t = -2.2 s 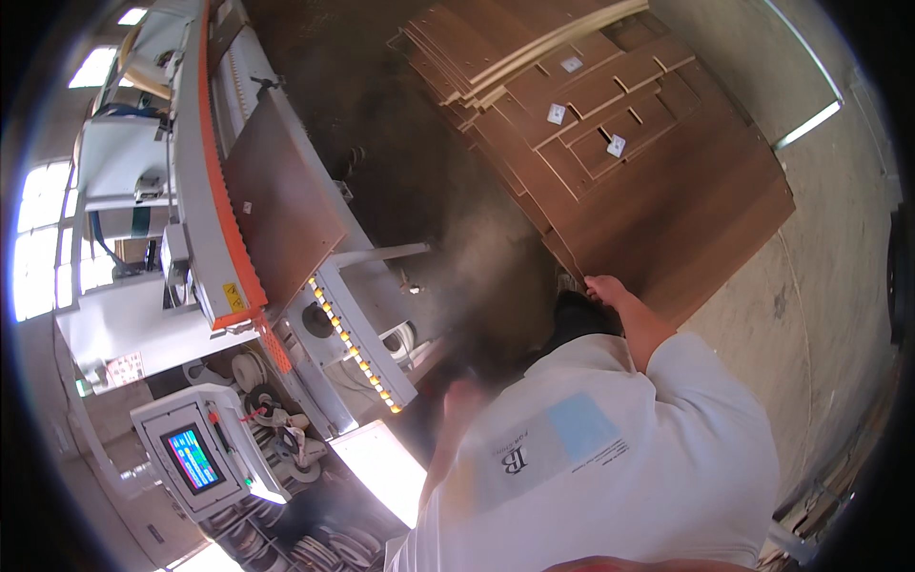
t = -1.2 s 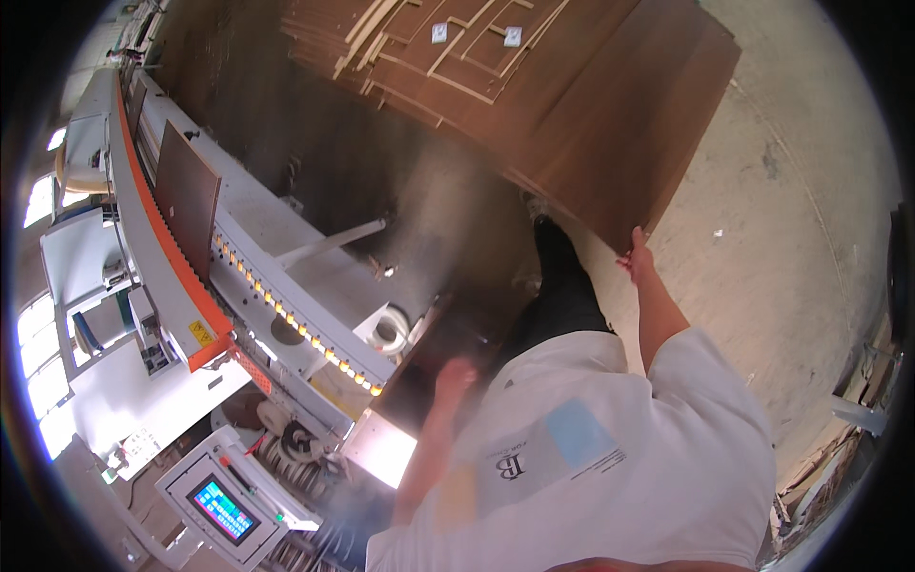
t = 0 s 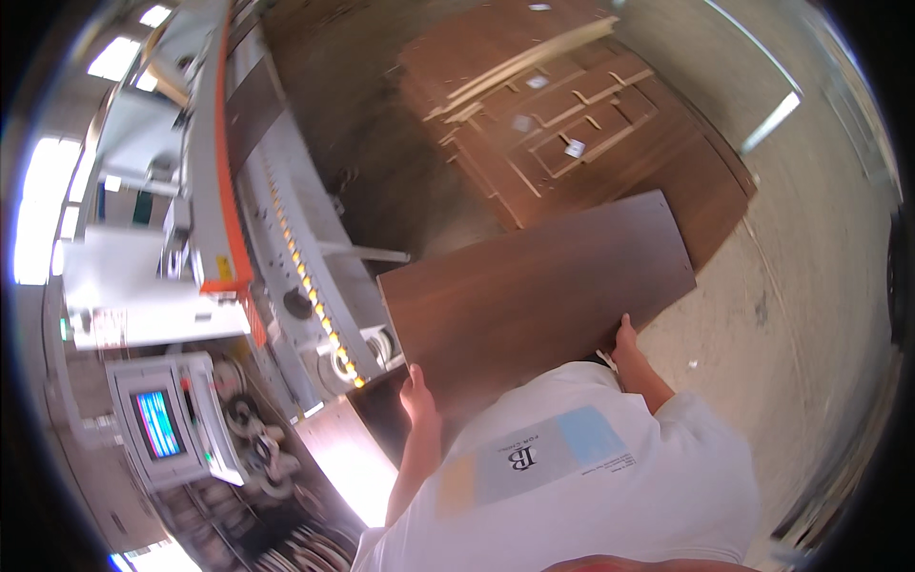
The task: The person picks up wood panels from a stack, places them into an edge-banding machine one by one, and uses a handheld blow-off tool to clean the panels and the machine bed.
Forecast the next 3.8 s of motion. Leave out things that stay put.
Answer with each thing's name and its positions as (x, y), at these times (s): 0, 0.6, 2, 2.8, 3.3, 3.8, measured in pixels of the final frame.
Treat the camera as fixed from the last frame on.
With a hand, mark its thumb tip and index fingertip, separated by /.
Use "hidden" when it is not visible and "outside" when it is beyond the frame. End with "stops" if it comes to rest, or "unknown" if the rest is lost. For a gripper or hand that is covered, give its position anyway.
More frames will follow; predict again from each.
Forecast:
large brown wood panel: (536, 300) (448, 317) (343, 394) (319, 335) (246, 168) (246, 168)
left hand: (415, 366)/(428, 377) (423, 457)/(433, 448) (447, 492)/(459, 486) (390, 432)/(404, 425) (396, 388)/(407, 391) (431, 356)/(435, 358)
right hand: (626, 313)/(613, 319) (534, 256)/(534, 263) (347, 328)/(353, 327) (361, 271)/(366, 273) (529, 321)/(538, 325) (560, 370)/(567, 375)

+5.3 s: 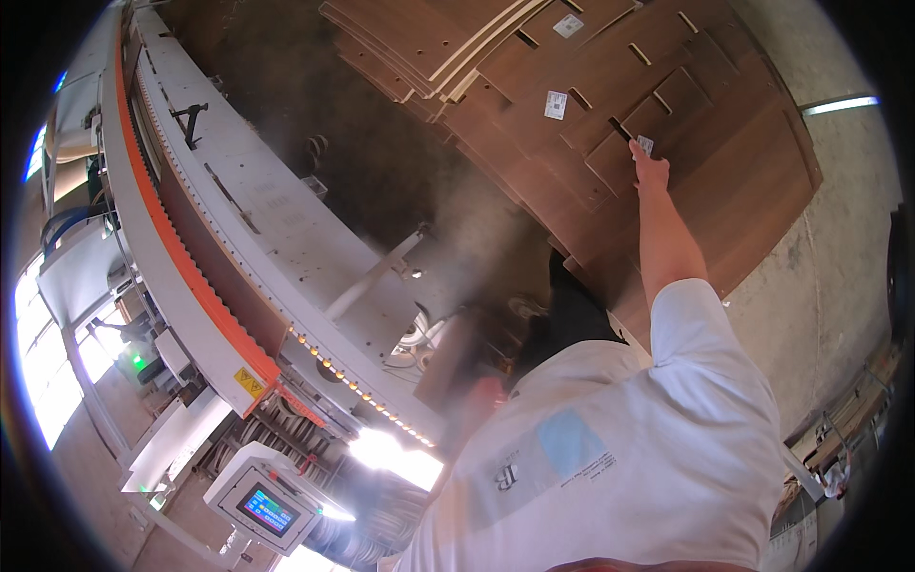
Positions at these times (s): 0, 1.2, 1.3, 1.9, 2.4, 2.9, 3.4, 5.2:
short notched wood panel: (655, 132) (389, 500) (380, 498) (332, 449) (324, 435) (308, 420) hidden hidden
long notched wood panel: (618, 66) (618, 66) (618, 66) (618, 66) (618, 66) (618, 66) (618, 66) (556, 159)
left hand: (489, 389)/(492, 383) (421, 390)/(414, 381) (417, 397)/(407, 389) (389, 421)/(373, 426) (368, 417)/(357, 423) (339, 396)/(329, 403) (371, 393)/(351, 393) (481, 298)/(464, 247)
right hand: (632, 144)/(659, 164) (504, 375)/(510, 346) (483, 379)/(485, 351) (437, 355)/(427, 341) (488, 334)/(486, 317) (524, 329)/(526, 310) (563, 320)/(567, 305) (494, 286)/(489, 290)

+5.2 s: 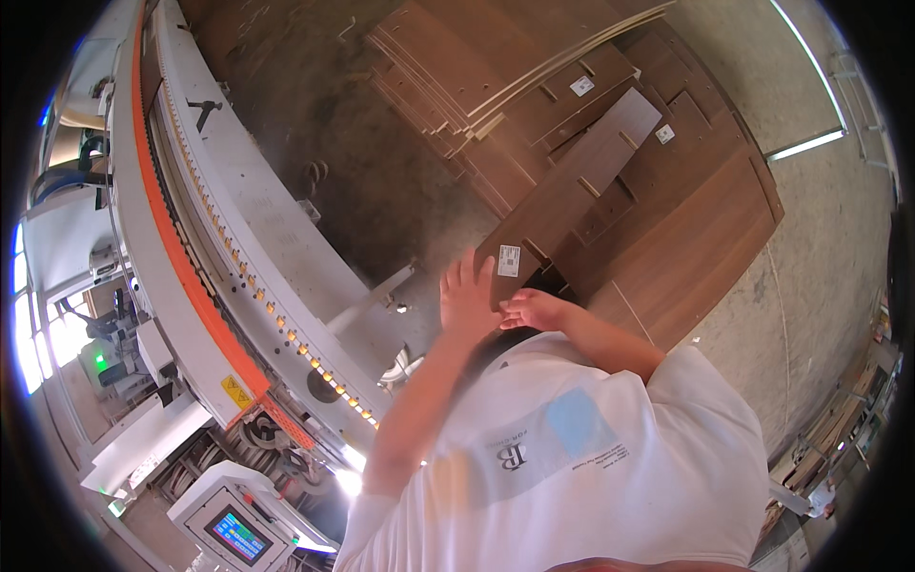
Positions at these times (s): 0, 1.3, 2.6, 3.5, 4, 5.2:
long notched wood panel: (572, 189) (379, 441) (347, 461) (310, 429) (310, 429) hidden
short notched wood panel: hidden (604, 139) (604, 139) (604, 139) (604, 139) (612, 196)
left hand: (499, 307)/(489, 259) (421, 450)/(385, 442) (376, 454)/(363, 458) (378, 386)/(347, 386) (377, 397)/(345, 397) (380, 398)/(343, 401)
right hand: (505, 302)/(498, 306) (418, 395)/(425, 387) (507, 339)/(512, 330) (567, 323)/(570, 320) (580, 237)/(585, 234) (598, 232)/(602, 239)

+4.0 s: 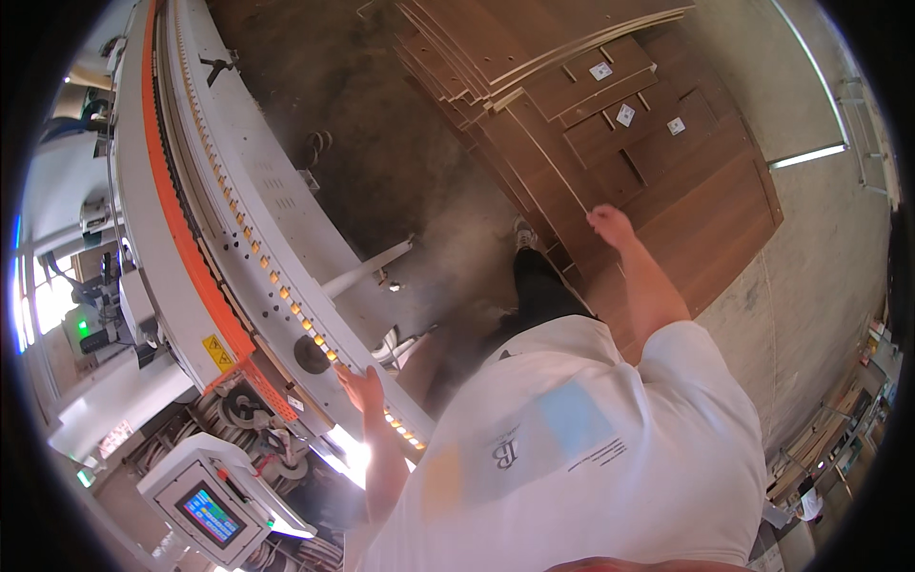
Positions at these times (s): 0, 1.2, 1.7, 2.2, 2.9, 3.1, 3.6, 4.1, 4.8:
short notched wood panel: (619, 122) (624, 178) (550, 223) (436, 377) (316, 425) (306, 423) (302, 420) (292, 410) hidden
left hand: (368, 368)/(333, 366) (370, 369)/(331, 370) (414, 326)/(401, 296) (410, 367)/(401, 357) (364, 429)/(345, 434) (353, 427)/(336, 432) (348, 422)/(330, 425) (338, 412)/(323, 413) (369, 355)/(342, 352)
right hand: (588, 217)/(592, 215) (606, 214)/(609, 222) (608, 259)/(617, 256) (531, 316)/(533, 297) (480, 319)/(481, 309) (512, 313)/(514, 302) (542, 312)/(547, 307) (539, 308)/(544, 301) (569, 306)/(572, 304)

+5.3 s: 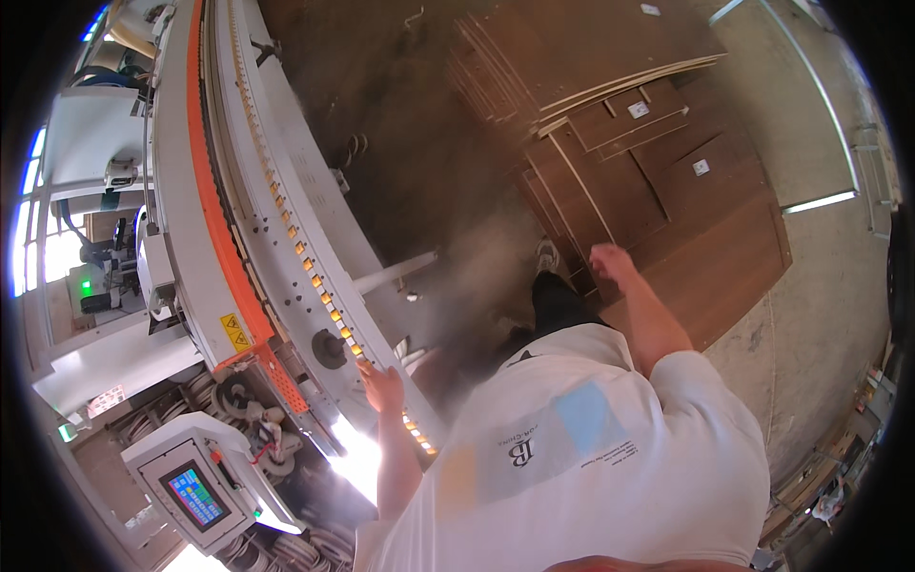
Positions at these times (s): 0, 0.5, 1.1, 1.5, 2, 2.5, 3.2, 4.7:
short notched wood panel: (631, 114) (630, 118) (649, 152) (613, 216) (505, 350) (375, 417) (306, 426) hidden
left hand: (390, 369)/(356, 362) (388, 375)/(354, 373) (390, 365)/(357, 364) (447, 329)/(428, 300) (453, 383)/(437, 365) (415, 431)/(392, 423) (359, 425)/(342, 429) (383, 365)/(348, 363)
right hand: (594, 250)/(592, 252) (596, 139)/(591, 153) (694, 188)/(692, 195) (713, 221)/(704, 226) (633, 242)/(625, 236) (513, 271)/(510, 261) (532, 289)/(534, 282) (603, 189)/(620, 179)

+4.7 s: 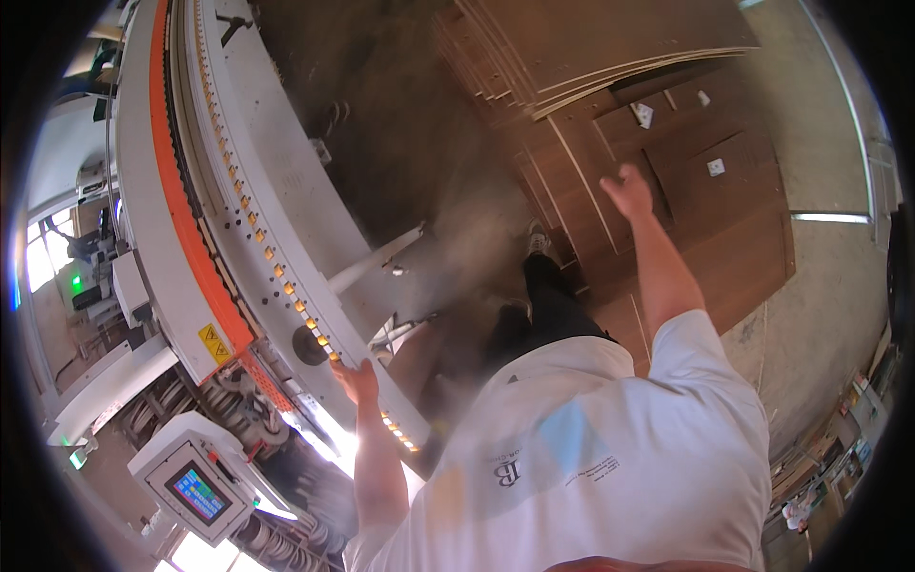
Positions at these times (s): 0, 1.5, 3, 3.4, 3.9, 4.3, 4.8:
short notched wood panel: (658, 114) (528, 273) (312, 405) (297, 395) (271, 358) hidden hidden
left hand: (364, 361)/(329, 359) (430, 345)/(395, 337) (358, 415)/(334, 418) (328, 399)/(313, 399) (324, 368)/(303, 365) (371, 354)/(342, 346) (369, 359)/(339, 353)
right hand: (605, 180)/(625, 169) (607, 320)/(523, 302) (460, 336)/(466, 317) (509, 318)/(513, 308) (562, 324)/(570, 311) (580, 338)/(584, 331) (594, 290)/(593, 290)

